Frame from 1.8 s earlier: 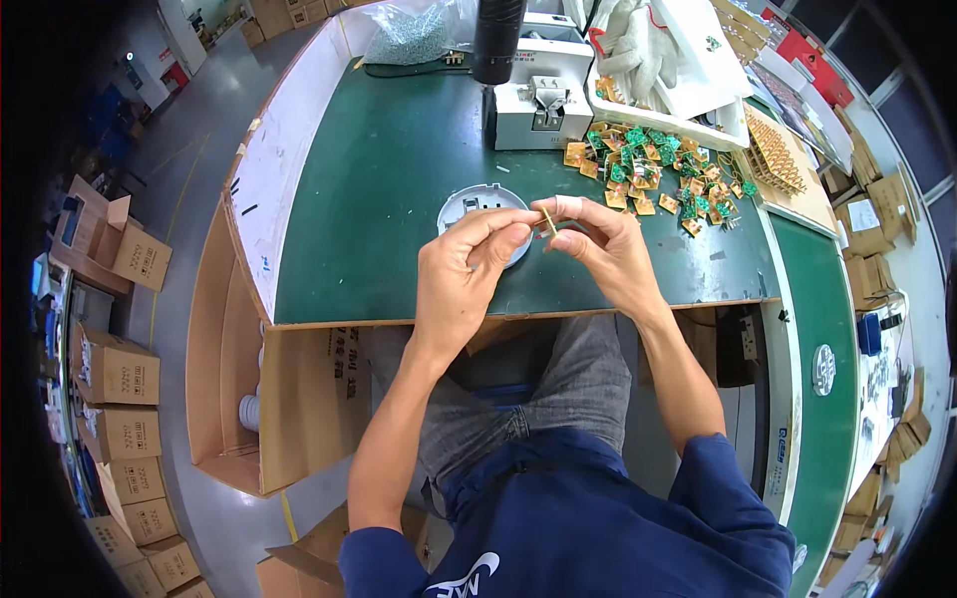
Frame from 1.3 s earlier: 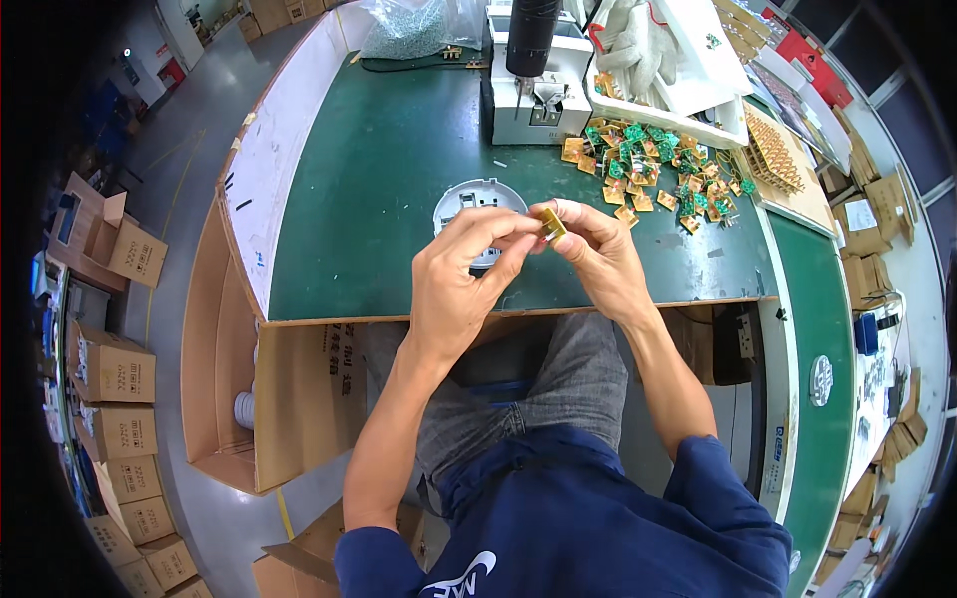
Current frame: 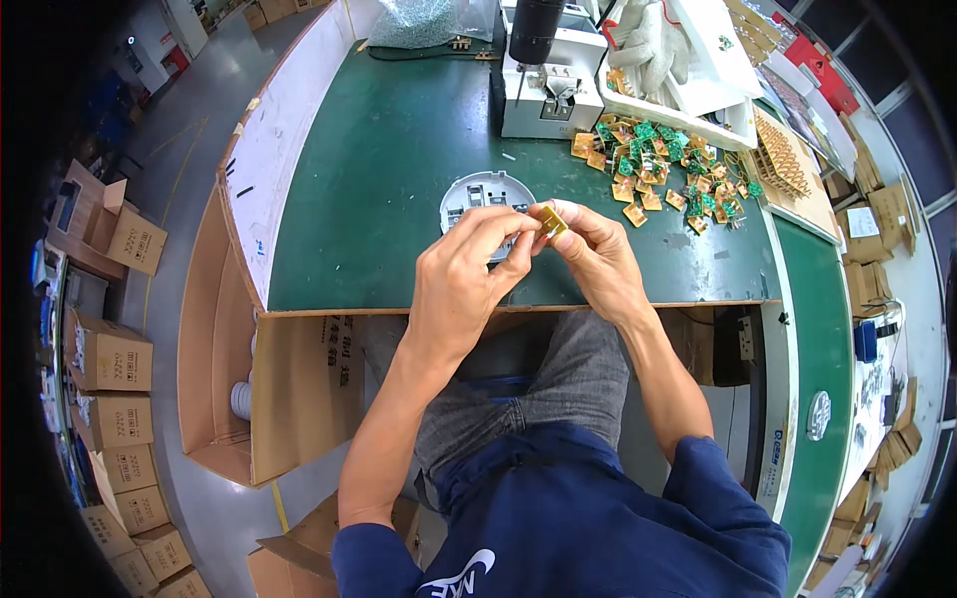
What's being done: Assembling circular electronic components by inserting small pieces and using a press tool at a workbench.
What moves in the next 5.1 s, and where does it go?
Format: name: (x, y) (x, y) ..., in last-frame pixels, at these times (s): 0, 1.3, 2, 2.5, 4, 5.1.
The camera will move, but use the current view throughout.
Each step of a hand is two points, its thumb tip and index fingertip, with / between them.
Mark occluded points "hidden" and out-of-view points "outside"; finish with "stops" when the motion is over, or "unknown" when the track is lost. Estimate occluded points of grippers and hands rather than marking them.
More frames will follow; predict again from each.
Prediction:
small green and tan circuit board: (552, 223) (508, 181) (458, 188) (458, 192) (474, 196) (474, 196)
round grey plastic housing: (487, 215) (474, 214) (471, 218) (467, 222) hidden (481, 220)
black electric screwdriver: (535, 24) (535, 24) (535, 24) (535, 24) (596, 8) (484, 72)
left hand: (528, 242)/(526, 222) (487, 266)/(418, 176) (497, 266)/(430, 163) (485, 273)/(431, 167) unknown
right hand: (551, 234)/(528, 211) (516, 195)/(516, 170) (477, 192)/(461, 175) (479, 197)/(462, 175) outside (428, 76)/(435, 48)

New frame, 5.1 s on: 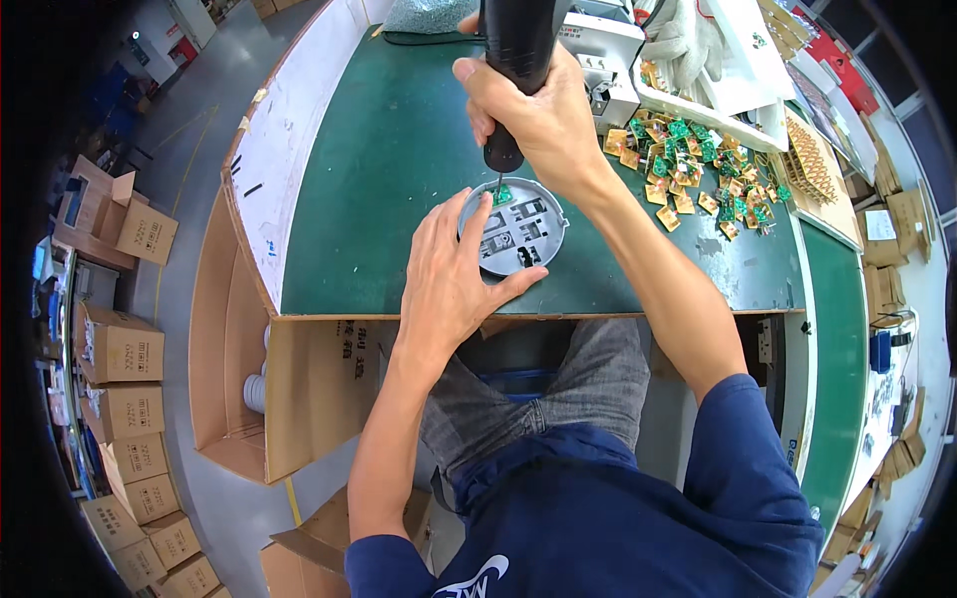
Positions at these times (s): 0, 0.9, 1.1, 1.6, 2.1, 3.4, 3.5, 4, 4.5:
small green and tan circuit board: (502, 194) (496, 196) (491, 173) hidden hidden hidden hidden hidden hidden
round grey plastic housing: (513, 226) (507, 231) (501, 229) (844, 256) (805, 360) hidden hidden hidden hidden
black electric screwdriver: (517, 63) (535, 34) outside stops
stack of round grey housings: hidden hidden hidden hidden (257, 403) (309, 398) (310, 391) (313, 393) (285, 385)
left hand: (534, 272)/(483, 198) (536, 273)/(476, 193) (546, 273)/(460, 182) (456, 301)/(392, 244) (289, 415)/(274, 414) (271, 371)/(265, 405) (271, 370)/(267, 404) (274, 375)/(273, 402) (249, 399)/(278, 415)
right hand: (457, 65)/(462, 34) (481, 35)/(488, 10) (559, 95)/(558, 66) (836, 269)/(847, 242) (712, 305)/(708, 273) (354, 383)/(378, 387) (350, 374)/(375, 381) (339, 380)/(363, 380) (286, 356)/(322, 340)

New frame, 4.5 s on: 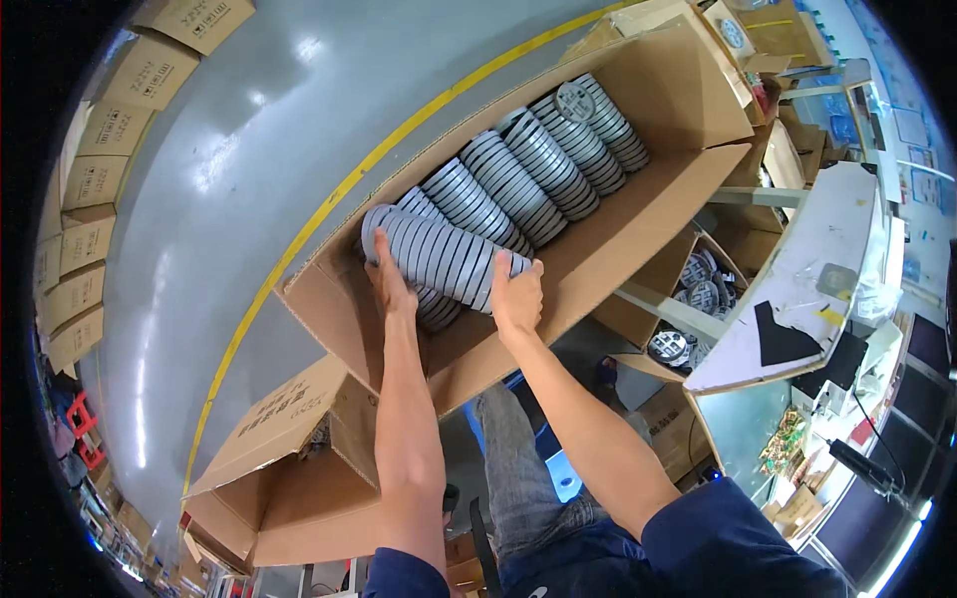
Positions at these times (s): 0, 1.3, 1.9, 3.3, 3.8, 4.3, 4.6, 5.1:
stack of round grey housings: (446, 260) (852, 278) (860, 259) (829, 263) (829, 263) (829, 263) hidden hidden
stack of round grey housings: hidden hidden hidden (830, 362) (814, 323) (814, 323) hidden hidden
left hand: (375, 228)/(370, 249) (804, 231)/(827, 239) (885, 293)/(838, 240) (848, 358)/(804, 324) (827, 329)/(788, 299) (431, 273)/(428, 263) (470, 199)/(438, 193) (501, 156)/(446, 152)
right hand: (499, 257)/(537, 268) (903, 327)/(929, 325) (897, 278)/(917, 266) (834, 378)/(826, 361) (811, 344)/(795, 329) (630, 327)/(605, 286) (537, 233)/(538, 244) (550, 225)/(538, 236)

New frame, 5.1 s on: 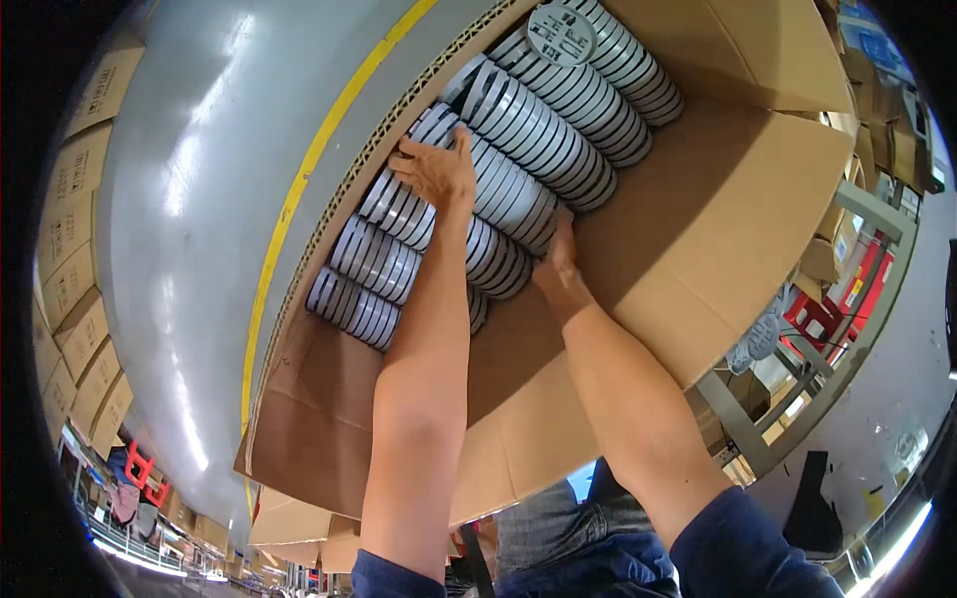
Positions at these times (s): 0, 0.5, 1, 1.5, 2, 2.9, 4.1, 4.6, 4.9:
stack of round grey housings: (495, 184) (515, 173) (507, 175) (539, 167) (563, 273) hidden (913, 474) (866, 399) (866, 399)
stack of round grey housings: hidden hidden hidden hidden hidden hidden hidden (817, 499) (832, 434)
left hand: (480, 120)/(401, 133) (488, 120)/(409, 124) (495, 121)/(415, 117) (507, 121)/(417, 108) (642, 272)/(382, 244) unknown
right hand: (567, 200)/(553, 205) (569, 186)/(568, 206) (579, 189)/(572, 212) (614, 188)/(599, 204) (673, 210)/(631, 199) (884, 465)/(898, 431) unknown

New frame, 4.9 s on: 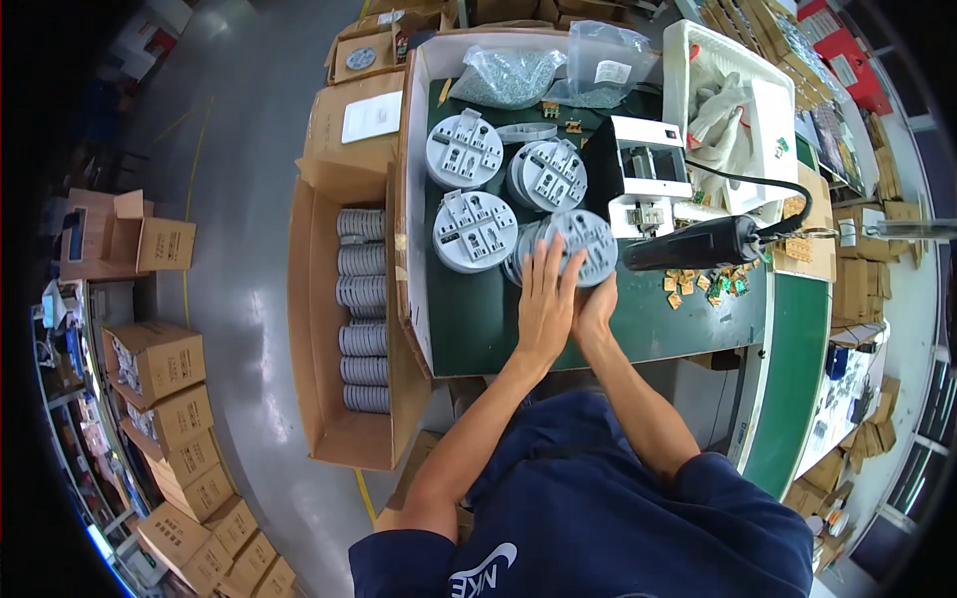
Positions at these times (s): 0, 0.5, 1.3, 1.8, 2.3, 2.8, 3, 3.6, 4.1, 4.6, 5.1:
stack of round grey housings: (565, 251) (533, 245) hidden hidden hidden hidden hidden hidden hidden (542, 239) (542, 239)
stack of round grey housings: (355, 290) (355, 290) (355, 290) (370, 289) (371, 292) (379, 290) (370, 293) (335, 312) (296, 383) (513, 325) (464, 297)
left hand: (571, 287)/(577, 252) (542, 339)/(526, 307) (350, 300)/(340, 316) (345, 277)/(350, 306) (347, 282)/(344, 305) (353, 279)/(346, 293) (346, 282)/(341, 291) (312, 326)/(331, 317) (298, 371)/(320, 319) (450, 328)/(486, 299) (417, 331)/(460, 293)
right hand: (608, 258)/(588, 241) (608, 240)/(591, 231) (394, 297)/(407, 299) (427, 273)/(445, 278) (419, 272)/(442, 276) (425, 264)/(440, 283) (408, 271)/(431, 277) (348, 278)/(369, 254) (314, 464)/(291, 374) (519, 366)/(550, 297) (437, 353)/(417, 302)

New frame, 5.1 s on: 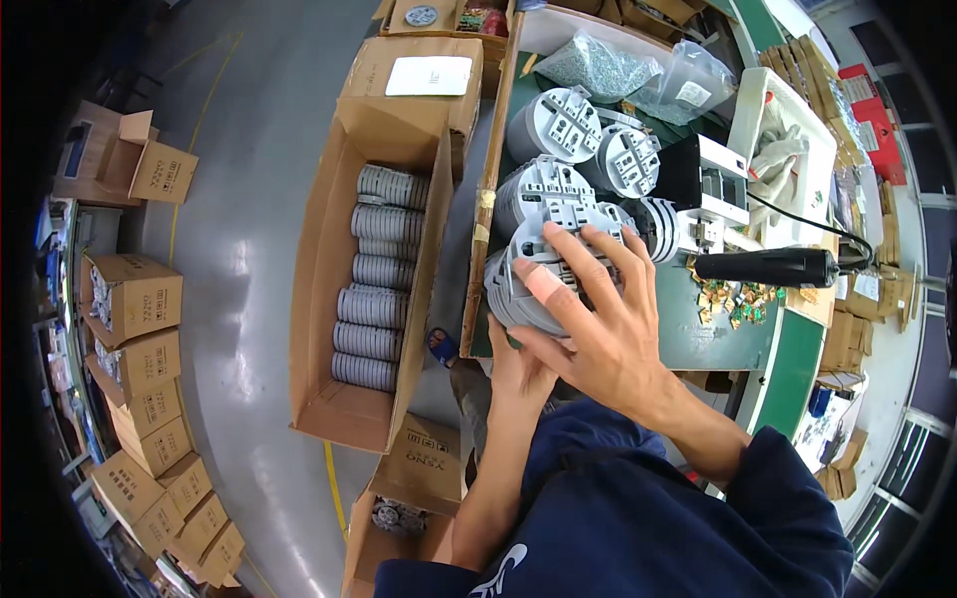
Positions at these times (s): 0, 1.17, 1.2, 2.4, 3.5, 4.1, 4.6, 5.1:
stack of round grey housings: (550, 272) (531, 263) (534, 259) (525, 286) stops
round grey plastic housing: hidden hidden hidden hidden (635, 291) (673, 366) (652, 348) (638, 350)
left hand: (478, 302)/(523, 269) (533, 286)/(468, 248) (546, 285)/(477, 246) (601, 357)/(536, 322) (555, 329)/(548, 313) (639, 389)/(638, 339) (638, 374)/(624, 325) (638, 371)/(644, 335)
right hand: (527, 327)/(533, 265) (605, 271)/(596, 216) (605, 272)/(598, 217) (635, 309)/(624, 264) (597, 310)/(678, 268) (640, 376)/(712, 364) (675, 353)/(671, 315) (659, 346)/(648, 314)

